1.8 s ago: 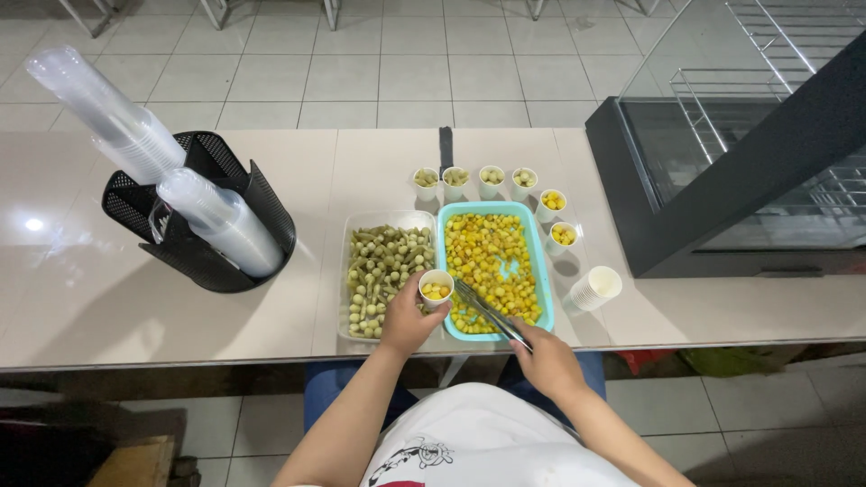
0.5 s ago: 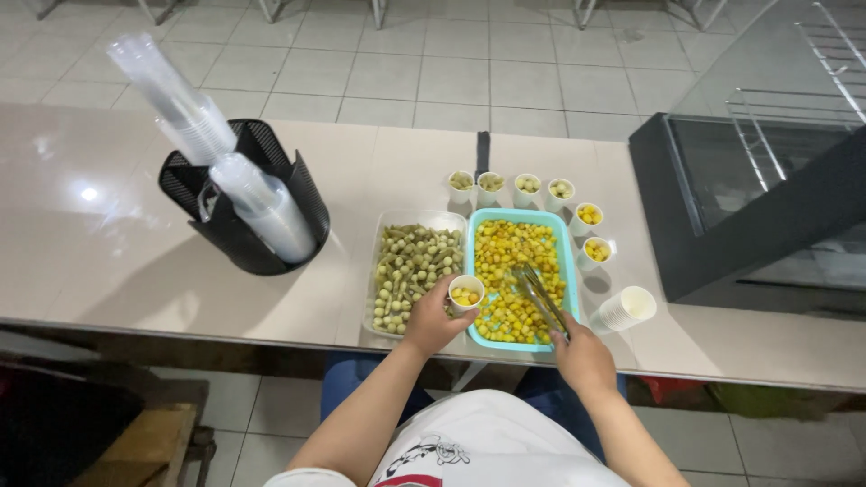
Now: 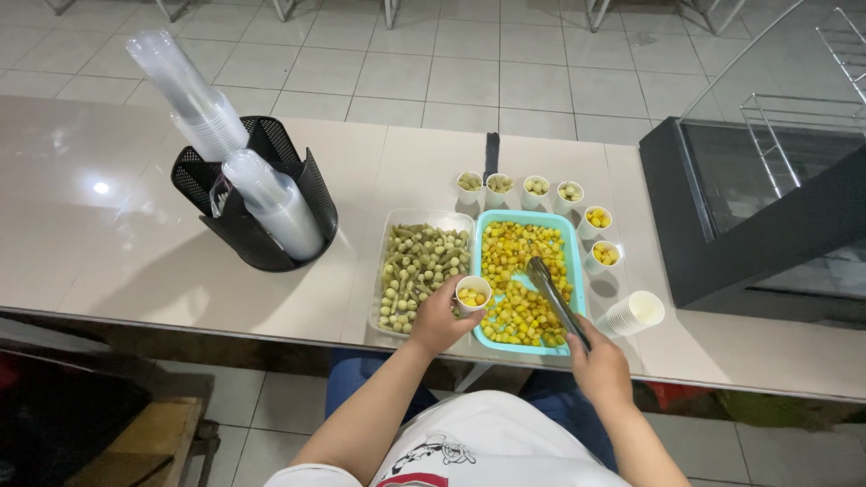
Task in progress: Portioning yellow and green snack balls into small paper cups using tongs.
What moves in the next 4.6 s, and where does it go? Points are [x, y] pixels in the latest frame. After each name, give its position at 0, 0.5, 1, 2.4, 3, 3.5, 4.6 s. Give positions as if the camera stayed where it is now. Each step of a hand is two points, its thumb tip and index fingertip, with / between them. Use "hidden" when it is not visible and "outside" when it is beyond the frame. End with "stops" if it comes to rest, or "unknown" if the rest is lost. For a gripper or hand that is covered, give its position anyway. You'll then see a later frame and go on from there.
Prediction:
metal tongs: [558, 302] [564, 294] [561, 304] [525, 313] [548, 314] [556, 310] [559, 300]
right hand: [569, 336]/[578, 314] [577, 331]/[585, 310] [575, 335]/[579, 319] [554, 352]/[549, 327] [567, 347]/[571, 327] [571, 342]/[577, 321] [572, 335]/[580, 314]

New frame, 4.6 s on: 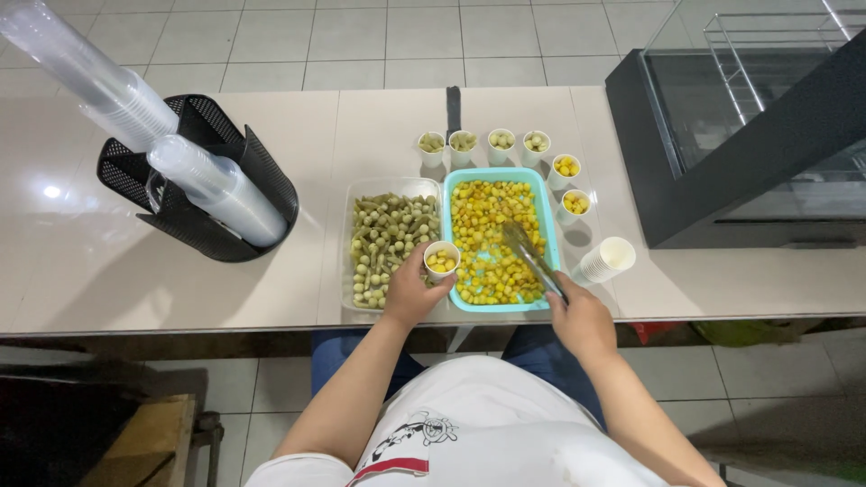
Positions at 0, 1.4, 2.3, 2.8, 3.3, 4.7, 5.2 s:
metal tongs: [534, 261] [519, 270] [495, 282] [549, 261] [526, 264] [529, 272] [536, 261]
right hand: [550, 294]/[556, 273] [537, 302]/[543, 278] [516, 310]/[517, 286] [560, 291]/[566, 271] [538, 298]/[546, 273] [545, 302]/[550, 281] [554, 295]/[560, 272]

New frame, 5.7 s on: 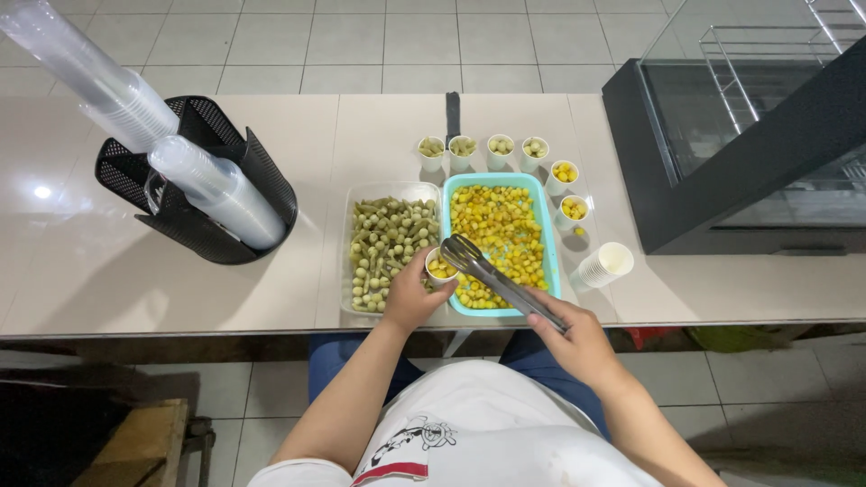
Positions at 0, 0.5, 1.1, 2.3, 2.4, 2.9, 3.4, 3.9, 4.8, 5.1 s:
metal tongs: [502, 283] [519, 282] [546, 259] [497, 278] [509, 273] [536, 241] [503, 266] [551, 254] [511, 274] [495, 279]
right hand: [530, 318]/[528, 289] [540, 310]/[544, 288] [559, 291]/[564, 270] [517, 310]/[521, 285] [527, 305]/[530, 280] [546, 274]/[552, 251] [517, 295]/[522, 273] [558, 284]/[565, 262] [527, 306]/[533, 279] [515, 309]/[518, 285]

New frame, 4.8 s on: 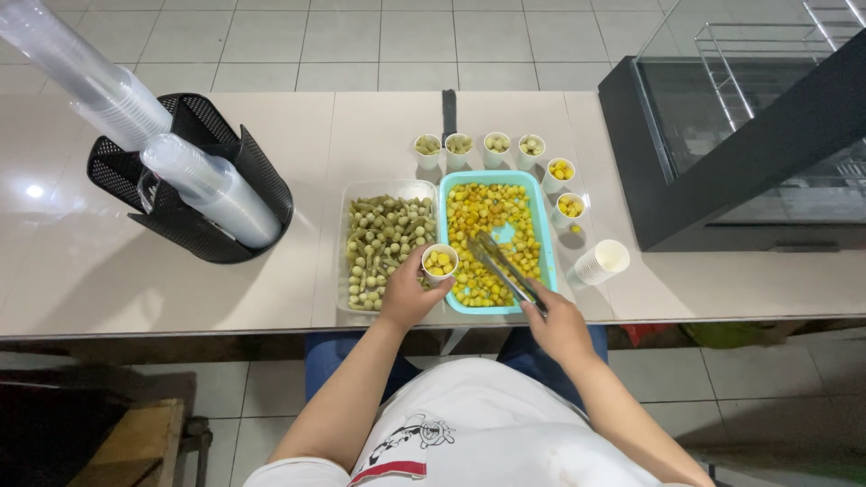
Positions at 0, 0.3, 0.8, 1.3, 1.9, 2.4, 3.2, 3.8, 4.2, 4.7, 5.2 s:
metal tongs: [507, 272] [492, 277] [516, 269] [512, 273] [512, 266] [518, 280] [510, 279] [554, 266] [499, 277] [547, 247] [529, 261]
right hand: [524, 304]/[529, 277] [512, 307]/[515, 283] [534, 300]/[538, 278] [540, 311]/[537, 283] [538, 302]/[540, 276] [538, 305]/[539, 286] [528, 310]/[528, 284] [563, 299]/[570, 279] [518, 305]/[520, 281] [555, 282]/[565, 260] [541, 292]/[546, 270]

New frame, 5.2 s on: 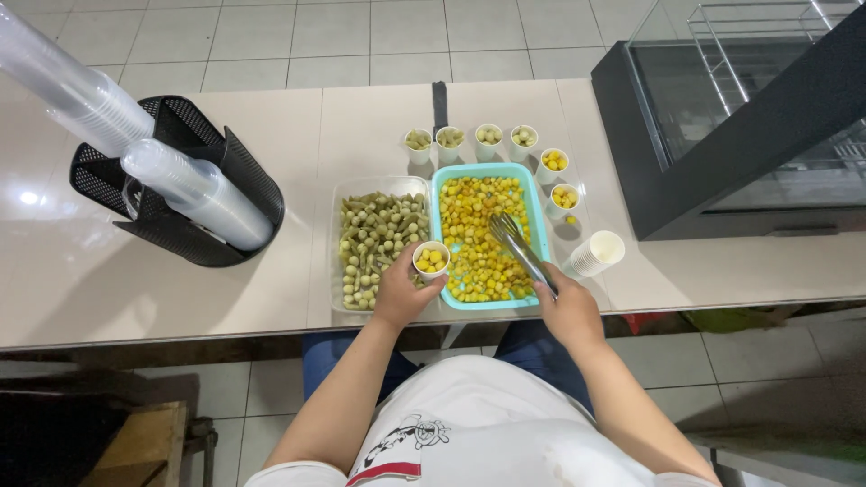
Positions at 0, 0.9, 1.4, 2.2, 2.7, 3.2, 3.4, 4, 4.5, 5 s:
metal tongs: [524, 253] [530, 251] [530, 252] [496, 281] [510, 266] [499, 285] [519, 270] [511, 268] [537, 258] [521, 266]
right hand: [537, 284]/[541, 262] [548, 285]/[552, 263] [553, 288]/[554, 264] [529, 316]/[524, 287] [535, 301]/[536, 272] [522, 310]/[524, 290] [538, 298]/[537, 276] [530, 301]/[534, 276] [552, 289]/[558, 266] [535, 294]/[544, 273]

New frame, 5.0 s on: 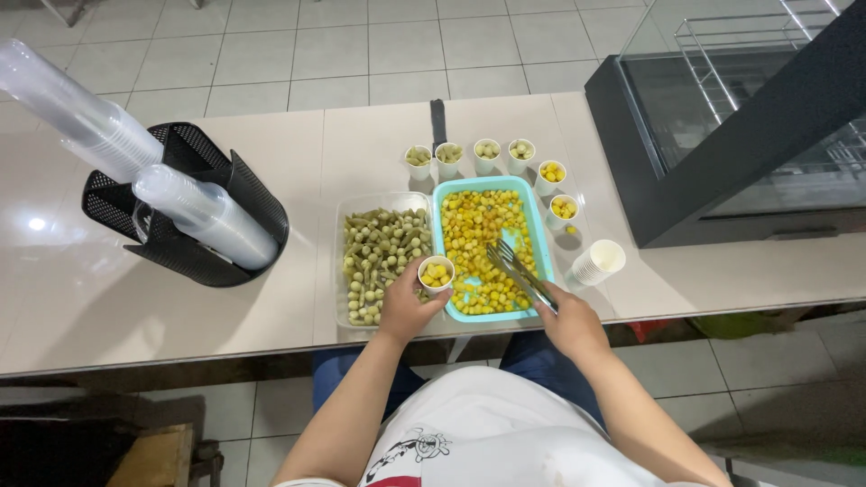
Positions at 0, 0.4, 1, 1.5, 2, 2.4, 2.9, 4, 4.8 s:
metal tongs: [522, 276] [490, 261] [531, 262] [526, 263] [495, 289] [499, 282] [499, 283] [496, 282] [523, 282]
right hand: [537, 303]/[545, 282] [507, 292]/[512, 268] [548, 294]/[553, 270] [548, 300]/[548, 273] [524, 325]/[521, 294] [529, 319]/[525, 289] [527, 320]/[524, 290] [526, 319]/[524, 287] [541, 307]/[552, 288]

